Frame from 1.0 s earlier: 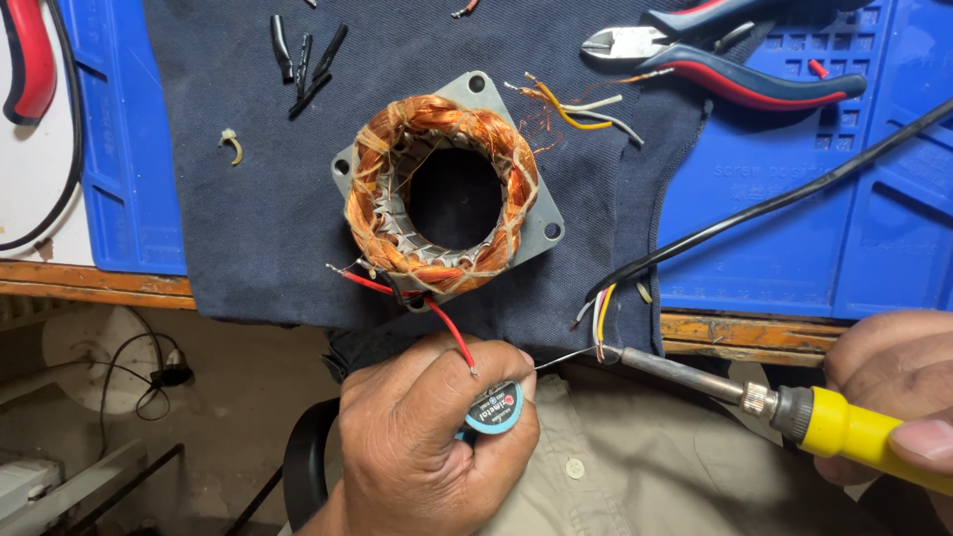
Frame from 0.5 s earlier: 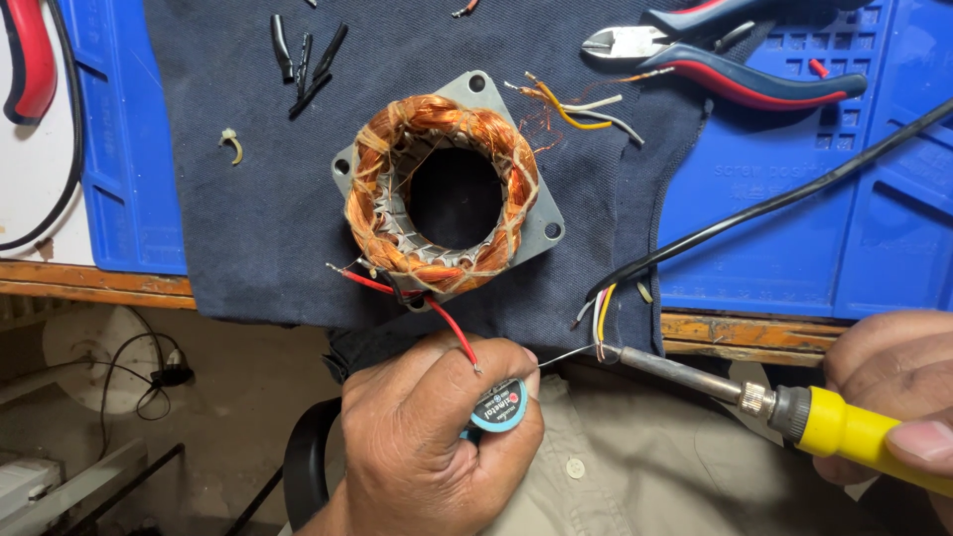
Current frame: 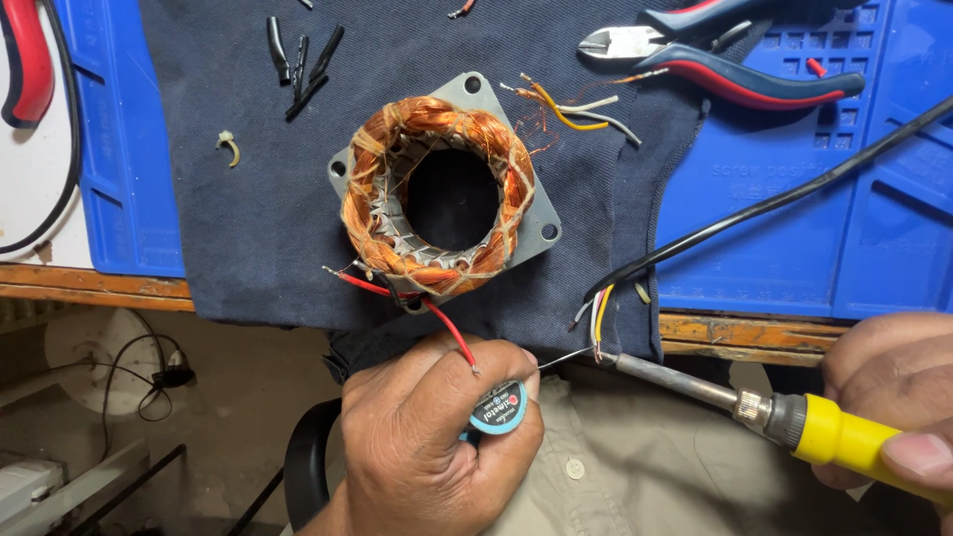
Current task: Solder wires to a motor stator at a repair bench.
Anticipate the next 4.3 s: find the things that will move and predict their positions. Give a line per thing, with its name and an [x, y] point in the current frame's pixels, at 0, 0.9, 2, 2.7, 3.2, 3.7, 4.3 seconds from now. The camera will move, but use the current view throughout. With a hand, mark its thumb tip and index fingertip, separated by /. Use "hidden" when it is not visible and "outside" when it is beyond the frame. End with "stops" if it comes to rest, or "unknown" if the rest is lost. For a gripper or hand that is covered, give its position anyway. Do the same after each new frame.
right hand: [911, 435]/[839, 473] [909, 432]/[833, 470] [922, 477]/[851, 470] [908, 452]/[826, 471] [914, 467]/[844, 473] [948, 524]/[884, 460] [941, 512]/[871, 462]

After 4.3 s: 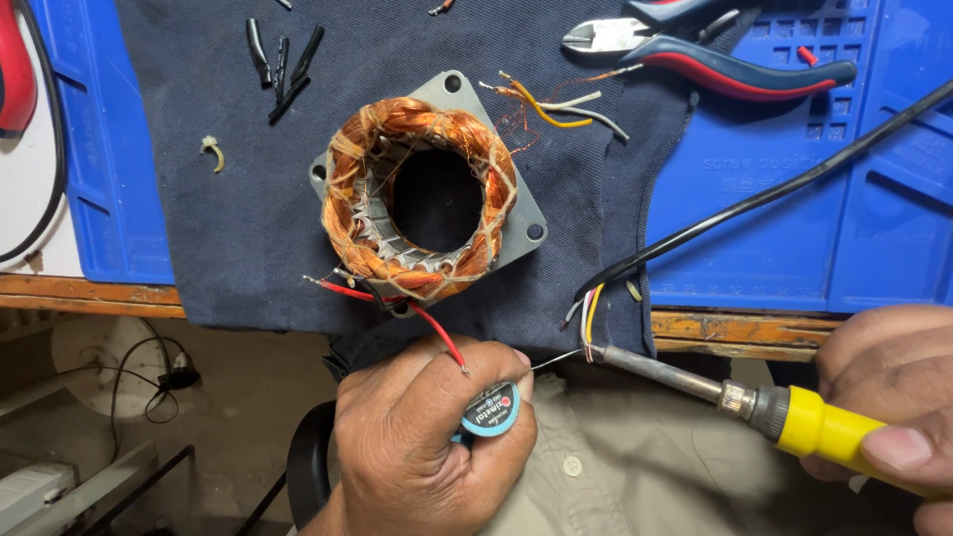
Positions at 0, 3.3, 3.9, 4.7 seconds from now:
yellow-handled soldering iron: [774, 412] outside hidden hidden
solder wire tube with teal cap: [490, 408] hidden [215, 19] outside
left hand: [512, 375]/[518, 373] [364, 315]/[384, 311] [229, 23]/outside [195, 15]/outside
right hand: [933, 507]/[862, 457] outside unknown

